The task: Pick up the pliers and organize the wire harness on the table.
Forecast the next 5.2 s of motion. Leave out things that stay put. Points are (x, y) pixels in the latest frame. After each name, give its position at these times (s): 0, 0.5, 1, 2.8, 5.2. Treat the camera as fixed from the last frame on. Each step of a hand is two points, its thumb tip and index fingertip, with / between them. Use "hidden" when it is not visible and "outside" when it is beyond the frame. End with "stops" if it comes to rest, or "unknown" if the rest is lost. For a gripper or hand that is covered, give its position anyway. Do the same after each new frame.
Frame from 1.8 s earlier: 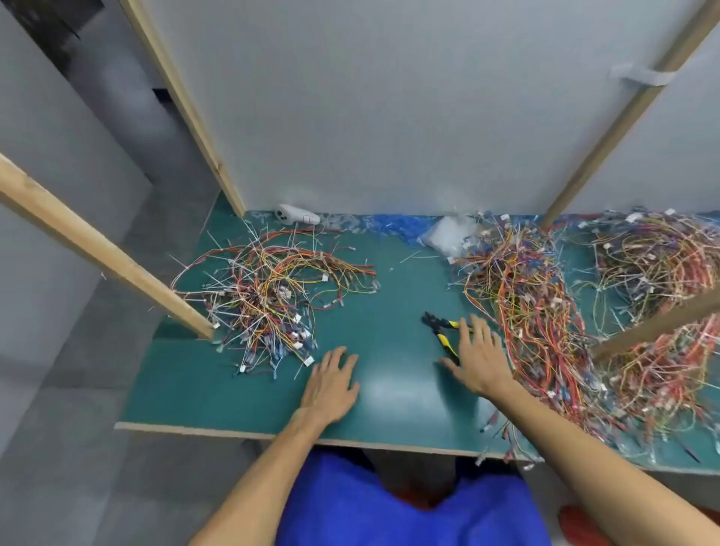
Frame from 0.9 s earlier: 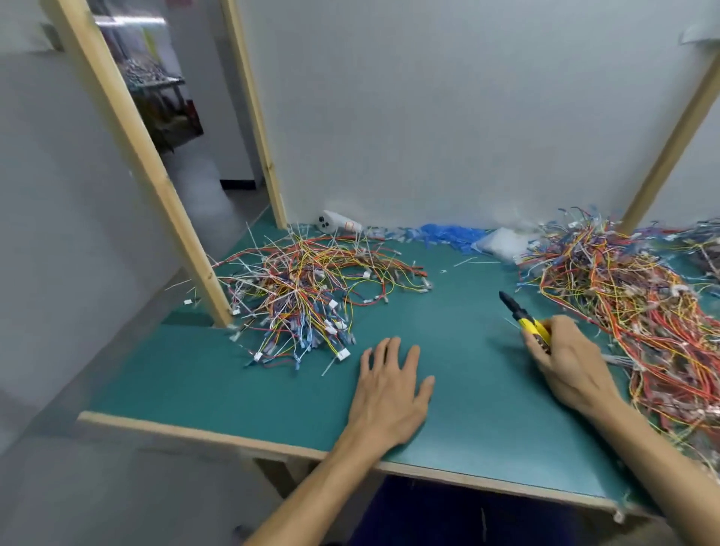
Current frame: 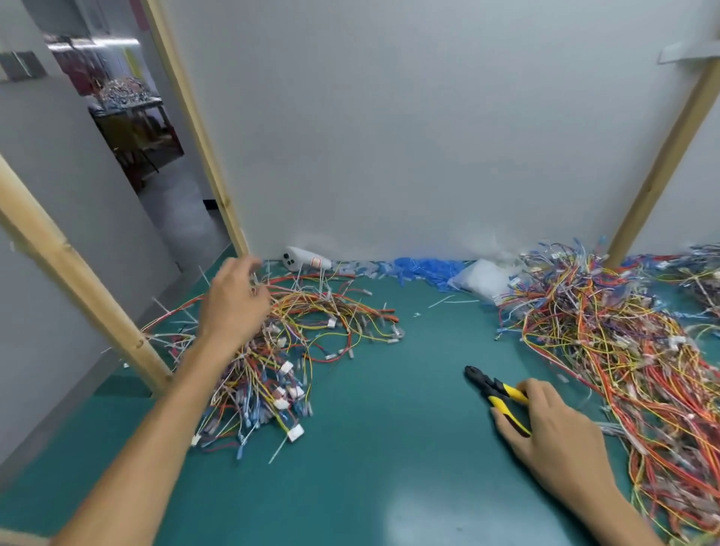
left hand: (266, 286)/(263, 260) (251, 279)/(247, 276) (217, 292)/(212, 269) (360, 462)/(392, 438) unknown
right hand: (494, 416)/(522, 406) (493, 420)/(516, 403) (494, 424)/(517, 395) (333, 343)/(332, 348) unknown

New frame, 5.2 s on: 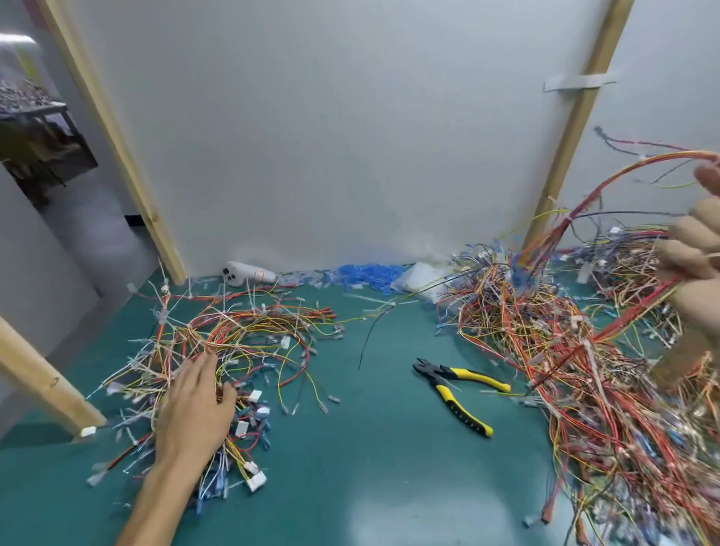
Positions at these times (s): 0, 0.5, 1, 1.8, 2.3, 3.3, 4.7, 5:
red and yellow wire harness with zip ties: hidden hidden hidden (405, 361) (424, 372) (454, 395) (399, 370) (381, 338)

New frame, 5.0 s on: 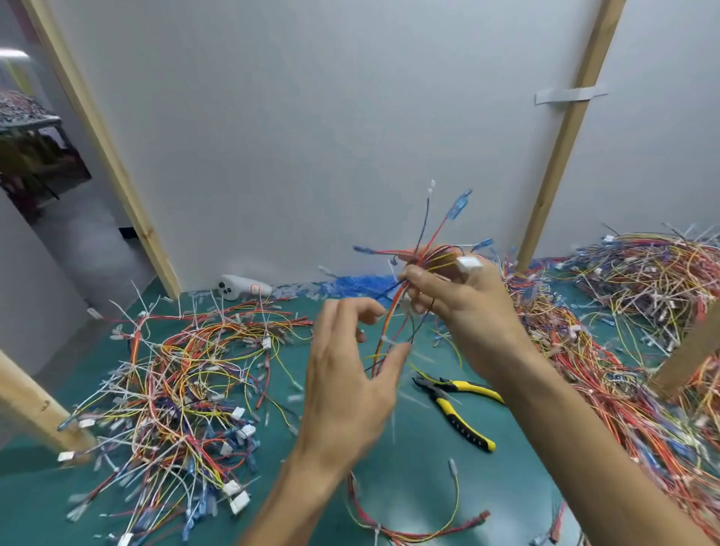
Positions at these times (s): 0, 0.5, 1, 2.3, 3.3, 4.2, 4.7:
red and yellow wire harness with zip ties: (380, 355) (417, 330) (357, 286) (438, 260) (443, 335) (443, 360) (447, 372)
left hand: (409, 343)/(388, 317) (400, 416)/(394, 428) (381, 362)/(381, 366) (351, 361)/(355, 385) (358, 342)/(377, 312) (367, 328)/(367, 306) (392, 316)/(395, 315)
right hand: (409, 274)/(403, 267) (476, 223)/(480, 218) (449, 225)/(451, 221) (520, 167)/(527, 148) (576, 262)/(547, 274) (502, 207)/(453, 223) (421, 289)/(413, 283)

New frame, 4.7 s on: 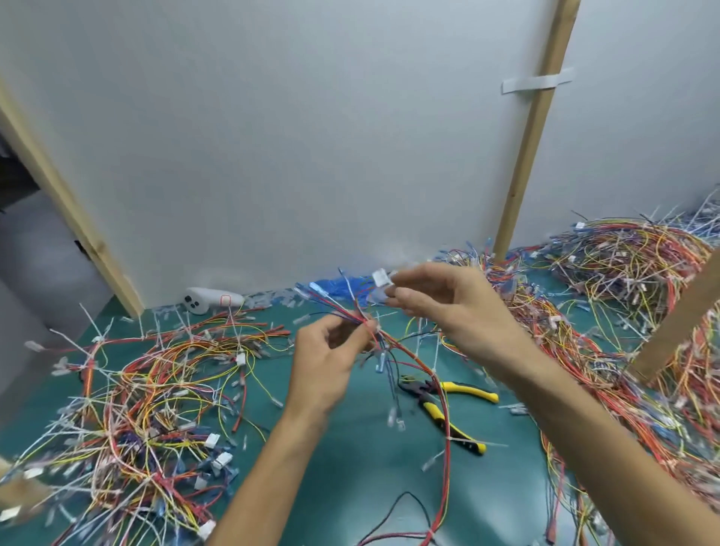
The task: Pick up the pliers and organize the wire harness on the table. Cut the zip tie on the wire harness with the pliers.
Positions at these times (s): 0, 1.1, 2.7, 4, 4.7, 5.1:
yellow and black cutting pliers: (436, 401) (433, 396) hidden (400, 392) (402, 384) (388, 410)
red and yellow wire harness with zip ties: (433, 381) (403, 388) hidden (424, 426) (422, 415) (414, 435)
left hand: (372, 325)/(375, 323) (311, 348)/(317, 347) unknown
right hand: (400, 295)/(392, 289) (440, 417)/(455, 383) unknown

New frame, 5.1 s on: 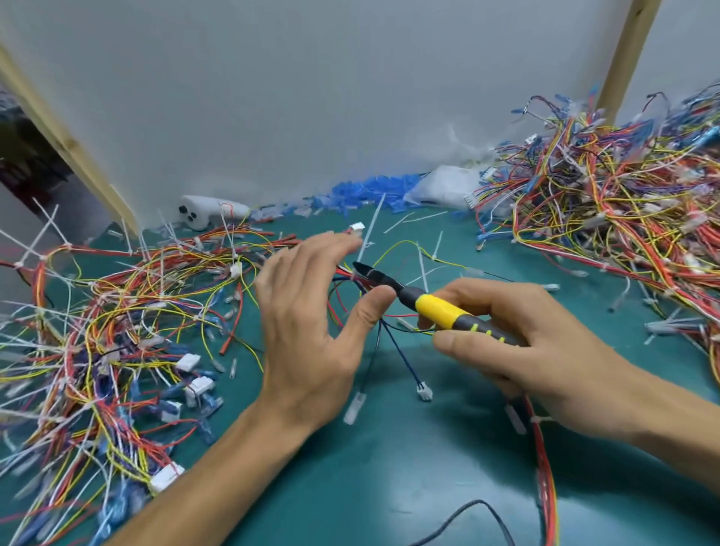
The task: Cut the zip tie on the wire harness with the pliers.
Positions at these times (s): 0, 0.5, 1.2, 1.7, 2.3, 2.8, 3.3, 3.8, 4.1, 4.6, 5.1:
yellow and black cutting pliers: (436, 310) (443, 315) (440, 300) (444, 293) (443, 292) (437, 304) (443, 311) (451, 317) (451, 318) (465, 315) (462, 322)
red and yellow wire harness with zip ties: (484, 355) (503, 357) (454, 367) (423, 395) (421, 386) (423, 402) (430, 405) (433, 415) (435, 419) (435, 418) (440, 421)
left hand: (383, 280)/(361, 243) (385, 294)/(385, 281) (371, 283)/(362, 286) (375, 286)/(350, 320) (367, 279)/(370, 310) (381, 286)/(394, 307) (384, 294)/(400, 306) (392, 304)/(401, 320) (393, 305)/(402, 324) (399, 312)/(398, 316) (399, 309)/(402, 312)
right hand: (436, 340)/(434, 334) (447, 352)/(438, 342) (435, 339)/(429, 313) (457, 331)/(440, 332) (451, 333)/(430, 312) (429, 349)/(414, 289) (448, 359)/(411, 290) (482, 366)/(424, 331) (481, 361)/(480, 341) (459, 327)/(427, 311) (443, 333)/(464, 336)

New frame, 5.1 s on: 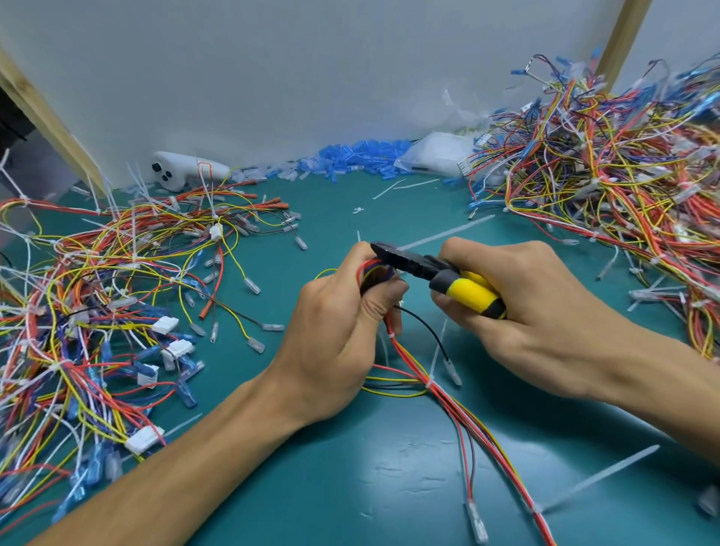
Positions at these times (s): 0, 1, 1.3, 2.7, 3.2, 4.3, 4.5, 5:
yellow and black cutting pliers: (456, 284) (454, 287) (456, 295) (464, 307) (468, 306) (462, 303) stops
red and yellow wire harness with zip ties: (430, 383) (430, 377) (429, 384) (437, 391) (434, 397) stops
left hand: (391, 270)/(394, 275) (388, 264)/(393, 284) (394, 276)/(395, 299) (397, 279)/(394, 297) (401, 284)/(398, 298) (403, 283)/(402, 296) (403, 285)/(405, 301) (397, 281)/(394, 300)
right hand: (436, 295)/(457, 298) (425, 300)/(448, 296) (426, 299)/(457, 300) (478, 329)/(476, 320) (469, 310)/(450, 307) (470, 322)/(458, 310) (466, 319)/(476, 325) (469, 317)/(458, 311)

